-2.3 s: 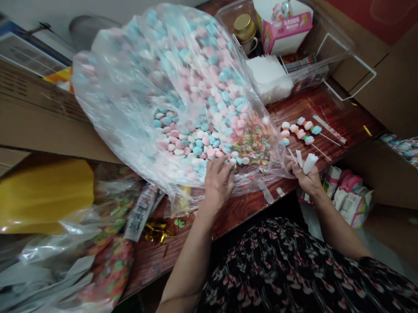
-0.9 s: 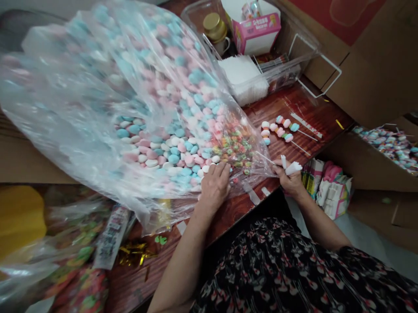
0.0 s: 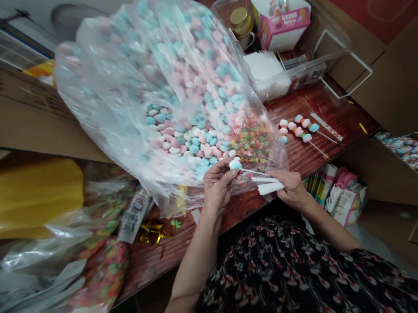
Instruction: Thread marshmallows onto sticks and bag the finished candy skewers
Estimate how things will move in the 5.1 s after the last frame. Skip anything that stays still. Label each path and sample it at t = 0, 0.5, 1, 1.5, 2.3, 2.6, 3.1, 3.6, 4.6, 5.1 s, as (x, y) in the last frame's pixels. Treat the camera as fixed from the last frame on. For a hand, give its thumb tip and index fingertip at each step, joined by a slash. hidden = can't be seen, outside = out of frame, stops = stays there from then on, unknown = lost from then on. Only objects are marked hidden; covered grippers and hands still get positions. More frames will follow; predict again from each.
bundle of white sticks: (271, 186) (263, 194) (272, 190) (273, 187) (299, 171) (310, 172) (289, 187) (278, 188) (290, 174) (283, 185)
thin skewer stick: (253, 172) (252, 176) (253, 179) (258, 176) (275, 166) (282, 165) (264, 175) (262, 177) (267, 170) (260, 179)
blue and white marshmallow: (235, 165) (237, 164) (243, 165) (249, 170) (275, 166) (284, 166) (271, 179) (266, 178) (275, 174) (268, 181)
left hand: (239, 171)/(234, 161) (237, 172)/(235, 164) (242, 171)/(242, 166) (252, 176)/(255, 167) (263, 182)/(267, 169) (261, 169)/(260, 169) (246, 171)/(243, 167) (253, 182)/(255, 174) (238, 167)/(233, 157) (224, 161)/(223, 157)
right hand: (278, 185)/(263, 176) (274, 189)/(259, 180) (261, 191)/(251, 183) (275, 191)/(260, 182) (284, 176)/(279, 175) (290, 176)/(288, 175) (287, 190)/(278, 191) (285, 192)/(271, 187) (279, 182)/(276, 185) (274, 189)/(269, 189)

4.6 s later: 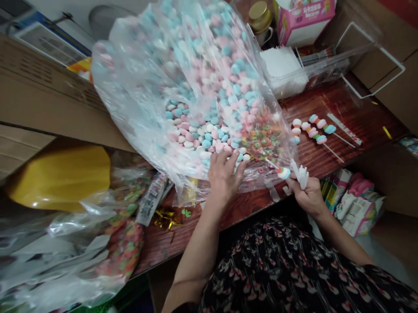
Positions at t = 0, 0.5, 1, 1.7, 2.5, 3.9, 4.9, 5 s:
bundle of white sticks: (301, 176) (293, 186) (292, 185) (284, 187) (277, 181) (281, 178) stops
thin skewer stick: (277, 169) (269, 178) (270, 177) (265, 179) (257, 171) (270, 172) (261, 166) (261, 165)
blue and white marshmallow: (285, 174) (277, 180) (278, 180) (272, 181) (266, 175) (272, 174) (270, 170) (270, 170)
pink and blue marshmallow: hidden hidden hidden hidden (233, 155) (266, 159) (255, 160) (258, 158)
left hand: (248, 164)/(244, 154) (235, 156)/(234, 152) (223, 153)/(224, 154) (225, 153)/(225, 145) (233, 158)/(226, 148) (265, 176)/(271, 166) (255, 167)/(253, 150) (256, 165)/(258, 153)
right hand: (289, 182)/(285, 185) (283, 189)/(278, 189) (284, 189)/(277, 189) (282, 191)/(275, 192) (278, 186)/(272, 188) (271, 177)/(274, 184) (276, 179)/(274, 186) (276, 179)/(275, 186)

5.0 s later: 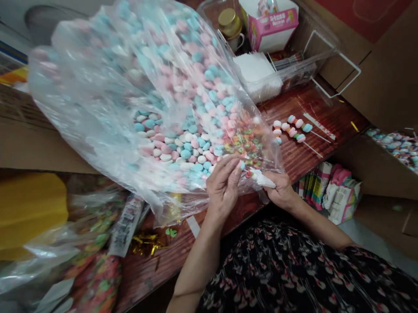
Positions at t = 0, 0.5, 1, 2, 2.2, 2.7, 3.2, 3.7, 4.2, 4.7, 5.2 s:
bundle of white sticks: (265, 180) (274, 179) (286, 158) (298, 173) (296, 174) (293, 170) (291, 173) (283, 190) (252, 201) (252, 193) (254, 196)
thin skewer stick: (247, 171) (255, 175) (267, 160) (272, 165) (271, 166) (270, 163) (267, 166) (255, 179) (236, 190) (233, 192) (241, 194)
blue and white marshmallow: (256, 175) (265, 177) (269, 163) (276, 169) (275, 168) (274, 167) (273, 169) (265, 181) (244, 190) (240, 195) (248, 195)
pink and blue marshmallow: (241, 165) (262, 177) (265, 154) (270, 163) (269, 164) (268, 162) (266, 165) (256, 178) (233, 189) (231, 191) (244, 193)
orange gummy ring: hidden hidden hidden hidden hidden hidden hidden (232, 184) (212, 195) (217, 198) (233, 199)
left hand: (240, 173)/(241, 160) (258, 185)/(264, 174) (240, 167)/(246, 160) (246, 175)/(246, 178) (244, 170)/(245, 173) (239, 168)/(246, 163) (241, 170)/(248, 164) (235, 188)/(229, 181) (216, 198)/(210, 197) (212, 201)/(201, 187) (232, 204)/(236, 201)
right hand: (262, 183)/(263, 190) (263, 184)/(264, 190) (267, 169)/(270, 179) (278, 175)/(273, 176) (276, 174)/(271, 174) (275, 174)/(271, 175) (275, 175)/(270, 174) (271, 188)/(261, 186) (260, 200)/(241, 194) (245, 200)/(249, 209) (247, 202)/(250, 212)

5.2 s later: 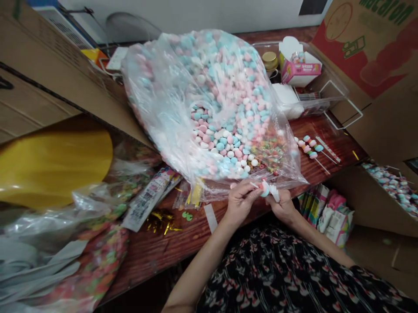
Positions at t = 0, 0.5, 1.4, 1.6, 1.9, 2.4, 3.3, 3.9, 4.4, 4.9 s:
bundle of white sticks: (274, 191) (299, 180) (299, 180) (300, 181) (300, 182) (290, 183) (289, 190) (289, 192) (280, 195) (279, 194)
thin skewer stick: (262, 188) (279, 174) (278, 176) (279, 176) (278, 176) (269, 177) (271, 183) (271, 185) (263, 186) (263, 186)
blue and white marshmallow: (268, 190) (282, 179) (281, 180) (282, 180) (281, 180) (273, 181) (279, 187) (280, 189) (274, 190) (273, 190)
pink and blue marshmallow: (265, 188) (279, 173) (277, 175) (279, 175) (278, 175) (268, 177) (272, 183) (272, 185) (267, 187) (266, 187)
pink and white marshmallow: hidden hidden hidden hidden hidden (228, 153) (252, 186) (251, 180) stops
orange gummy ring: (261, 187) (277, 171) (276, 173) (276, 173) (276, 173) (265, 175) (267, 181) (267, 184) (262, 186) (261, 186)
left hand: (261, 191)/(263, 190) (241, 154)/(240, 152) (212, 134)/(211, 133) (208, 141)/(209, 142) (206, 148)/(206, 147) (228, 156)/(225, 151) (251, 189)/(254, 183) (250, 183)/(251, 179) (255, 184)/(250, 176) (254, 183)/(249, 175)
right hand: (266, 196)/(268, 206) (284, 184)/(283, 192) (283, 184)/(282, 193) (283, 185)/(282, 193) (283, 185)/(282, 193) (274, 186)/(274, 193) (283, 194)/(280, 199) (285, 195)/(284, 201) (285, 199)/(281, 203) (284, 199)/(280, 202)

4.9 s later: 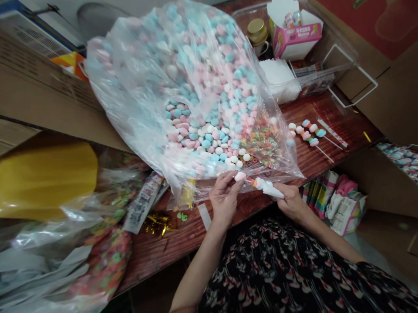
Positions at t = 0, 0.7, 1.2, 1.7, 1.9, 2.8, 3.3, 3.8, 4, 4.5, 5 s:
bundle of white sticks: (273, 190) (271, 197) (267, 199) (266, 189) (270, 187) (324, 160) (296, 177) (292, 181) (286, 186) (287, 188) (287, 191)
thin skewer stick: (255, 183) (255, 184) (253, 185) (250, 181) (254, 181) (301, 150) (274, 169) (268, 174) (266, 176) (267, 180) (266, 182)
blue and white marshmallow: (267, 186) (266, 188) (261, 190) (257, 185) (261, 185) (302, 156) (280, 175) (276, 181) (273, 183) stops
pink and blue marshmallow: (259, 183) (258, 185) (254, 186) (252, 181) (255, 182) (301, 150) (273, 170) (269, 176) (265, 177) (266, 180) (266, 183)
pink and white marshmallow: (240, 177) (240, 175) (244, 176) (242, 176) (249, 177) (299, 142) (267, 162) (260, 168) (256, 168) (258, 176) (253, 179)
orange gummy ring: (254, 183) (253, 184) (249, 183) (247, 180) (250, 180) (300, 147) (283, 159) (264, 173) (260, 174) (261, 180) (260, 182)
left hand: (243, 182)/(237, 174) (241, 182)/(238, 174) (243, 184)/(245, 178) (245, 182)/(245, 170) (249, 186)/(253, 175) (252, 163)/(251, 164) (284, 164)/(273, 156) (269, 177)/(263, 161) (259, 170)/(257, 162) (263, 183)/(265, 177) (257, 186)/(256, 174)
right hand: (278, 196)/(274, 199) (279, 199)/(273, 203) (272, 201)/(267, 207) (266, 193)/(267, 201) (262, 191)/(264, 200) (300, 161)/(294, 164) (283, 181)/(283, 190) (277, 187)/(281, 199) (276, 189)/(280, 199) (286, 189)/(279, 195) (285, 192)/(279, 198)

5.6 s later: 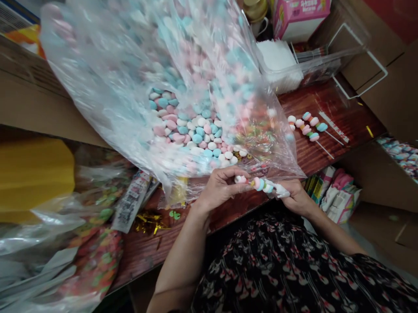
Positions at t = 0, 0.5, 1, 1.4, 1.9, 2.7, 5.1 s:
bundle of white sticks: (281, 190) (286, 183) (286, 185) (285, 186) (291, 188) (343, 138) (311, 156)
thin skewer stick: (257, 183) (263, 175) (255, 174) (250, 178) (268, 173) (320, 127) (314, 132)
blue and white marshmallow: (268, 187) (273, 180) (265, 181) (259, 182) (278, 178) (323, 127) (321, 133)
pink and blue marshmallow: (259, 183) (264, 175) (256, 175) (250, 179) (268, 173) (315, 121) (312, 128)
pink and white marshmallow: (240, 180) (250, 170) (243, 166) (238, 172) (256, 165) (308, 114) (304, 120)
orange gummy ring: (253, 183) (257, 174) (250, 172) (245, 176) (262, 170) hidden hidden
left hand: (253, 187)/(251, 179) (264, 183)/(247, 151) (276, 185)/(279, 178) (268, 184)/(271, 177) (260, 170)/(252, 151) (254, 189)/(252, 181) (184, 151)/(186, 151)

